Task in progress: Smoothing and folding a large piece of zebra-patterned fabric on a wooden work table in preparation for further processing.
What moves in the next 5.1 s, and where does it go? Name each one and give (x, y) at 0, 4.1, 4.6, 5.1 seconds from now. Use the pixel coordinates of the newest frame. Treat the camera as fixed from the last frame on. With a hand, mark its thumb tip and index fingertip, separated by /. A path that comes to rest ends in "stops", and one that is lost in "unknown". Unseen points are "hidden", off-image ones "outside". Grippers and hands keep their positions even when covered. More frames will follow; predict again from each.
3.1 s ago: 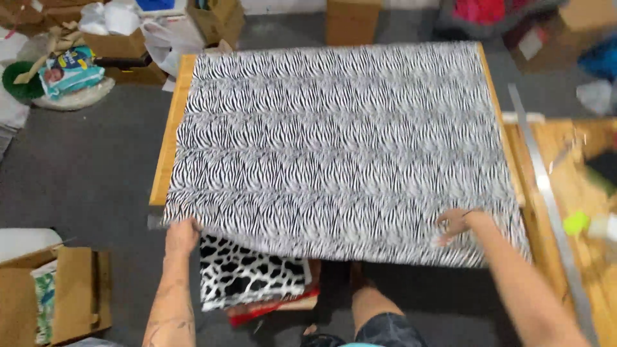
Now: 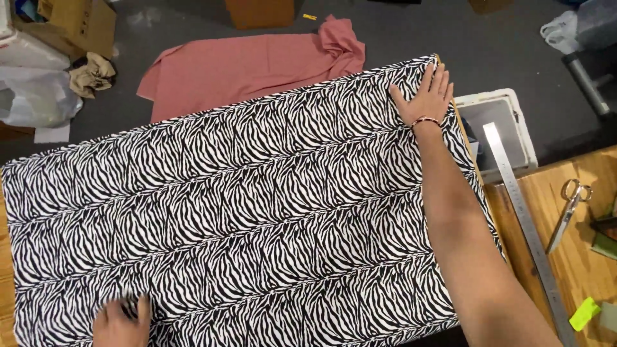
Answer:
zebra-patterned fabric: (246, 222) (255, 252) (273, 283) (304, 316)
right hand: (391, 85)/(432, 64) (490, 327)/(493, 318) outside/(400, 340) outside

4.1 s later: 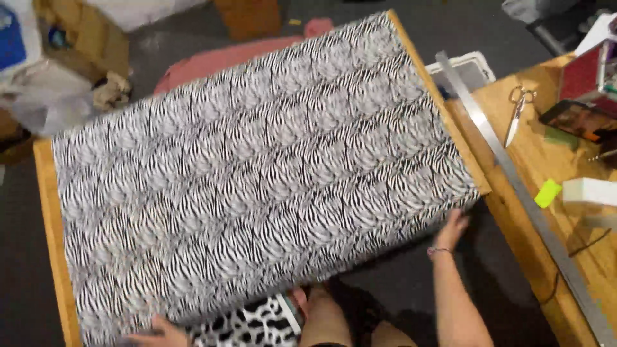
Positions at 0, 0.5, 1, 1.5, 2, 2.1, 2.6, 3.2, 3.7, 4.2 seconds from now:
zebra-patterned fabric: (255, 183) (271, 201) (298, 217) (298, 238) (316, 267) (325, 268) (322, 258) (310, 295) (258, 163) (259, 154)
right hand: (455, 211)/(463, 213) (397, 248)/(387, 247) (440, 265)/(449, 273) (446, 266)/(453, 271) (504, 283)/(507, 278) (508, 280)/(510, 275) (512, 282)/(515, 278) (535, 229)/(538, 227) (382, 134)/(396, 138) (388, 130)/(392, 142)

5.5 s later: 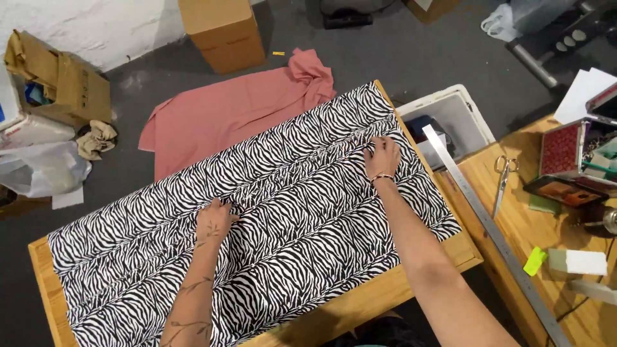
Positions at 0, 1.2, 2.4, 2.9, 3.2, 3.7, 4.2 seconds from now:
zebra-patterned fabric: (265, 227) (267, 220) (252, 231) (247, 226) (247, 222) (260, 222) (240, 229)
left hand: (243, 220)/(229, 215) (240, 209)/(224, 202) (285, 245)/(266, 219) (151, 255)/(133, 239) (141, 245)/(131, 238) (143, 246)/(131, 236) (132, 249)/(130, 245)
right hand: (366, 150)/(373, 140) (402, 142)/(403, 134) (348, 155)/(373, 124) (355, 152)/(377, 128) unknown

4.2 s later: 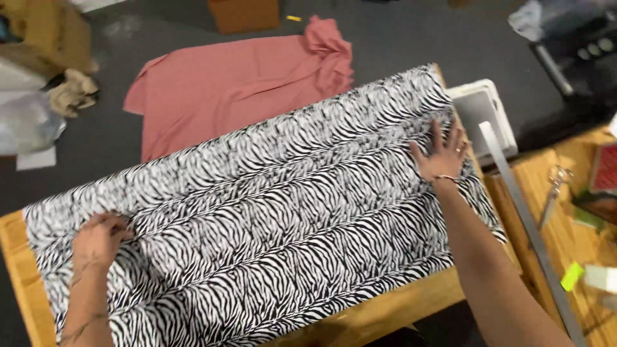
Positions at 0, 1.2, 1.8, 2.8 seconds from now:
zebra-patterned fabric: (265, 222) (340, 191) (397, 183) (345, 187)
left hand: (130, 233)/(126, 229) (434, 142)/(452, 129) (475, 163)/(477, 127) (444, 148)/(451, 119)
right hand: (411, 143)/(435, 118) (417, 152)/(442, 126) (448, 234)/(484, 206) (448, 137)/(447, 116)

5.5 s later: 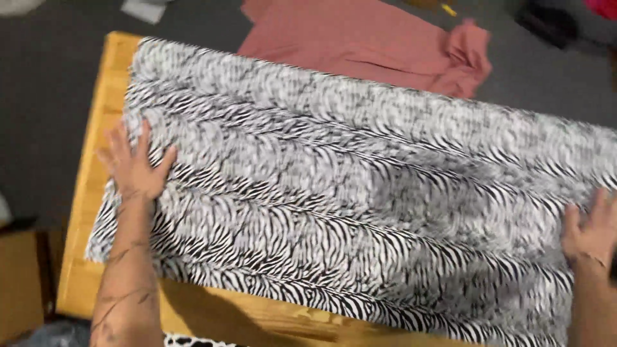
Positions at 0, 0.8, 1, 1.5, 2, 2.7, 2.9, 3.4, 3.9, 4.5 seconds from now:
zebra-patterned fabric: (352, 188) (366, 203) (381, 205) (400, 220) (413, 235) (399, 227) (399, 226) stops
left hand: (174, 149)/(147, 120) (352, 244)/(357, 205) (467, 323)/(474, 272) (471, 326)/(481, 279) (470, 331)/(483, 285) (452, 324)/(459, 282) (397, 320)/(398, 279) (224, 283)/(190, 255) (195, 283)/(149, 258) (195, 263)/(158, 250)
right hand: (571, 208)/(601, 189) (583, 211)/outside (587, 211)/outside (510, 270)/(532, 244) outside/(564, 327) outside/(567, 330) outside/(569, 328) outside/(565, 322) stops

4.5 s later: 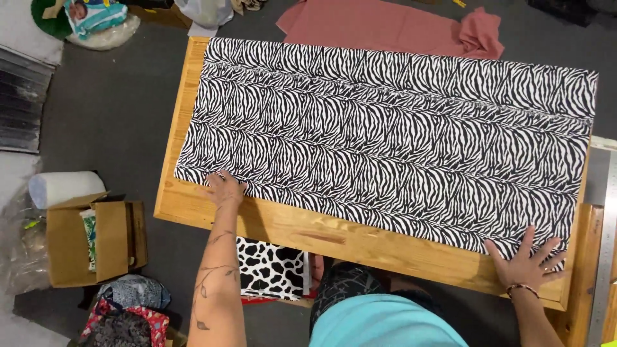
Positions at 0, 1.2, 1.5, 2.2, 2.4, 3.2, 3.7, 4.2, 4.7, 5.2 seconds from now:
zebra-patterned fabric: (386, 143) (375, 137) (374, 135) (373, 137) (372, 136) (373, 137) (370, 136) (366, 138) (362, 133) (372, 138)
left hand: (243, 176)/(220, 168) (358, 171)/(348, 147) (357, 171)/(348, 147) (358, 171)/(350, 148) (358, 171)/(349, 148) (358, 171)/(349, 148) (356, 166)/(346, 150) (369, 104)/(368, 90) (369, 100)/(364, 92) (373, 98)/(366, 91)
right hand: (487, 242)/(535, 226) (488, 240)/(534, 225) (489, 240)/(535, 225) (488, 240)/(534, 225) (489, 240)/(535, 225) (489, 239)/(534, 225) (491, 240)/(536, 224) (490, 239)/(537, 224) (505, 234)/(527, 227) (460, 247)/(465, 240)

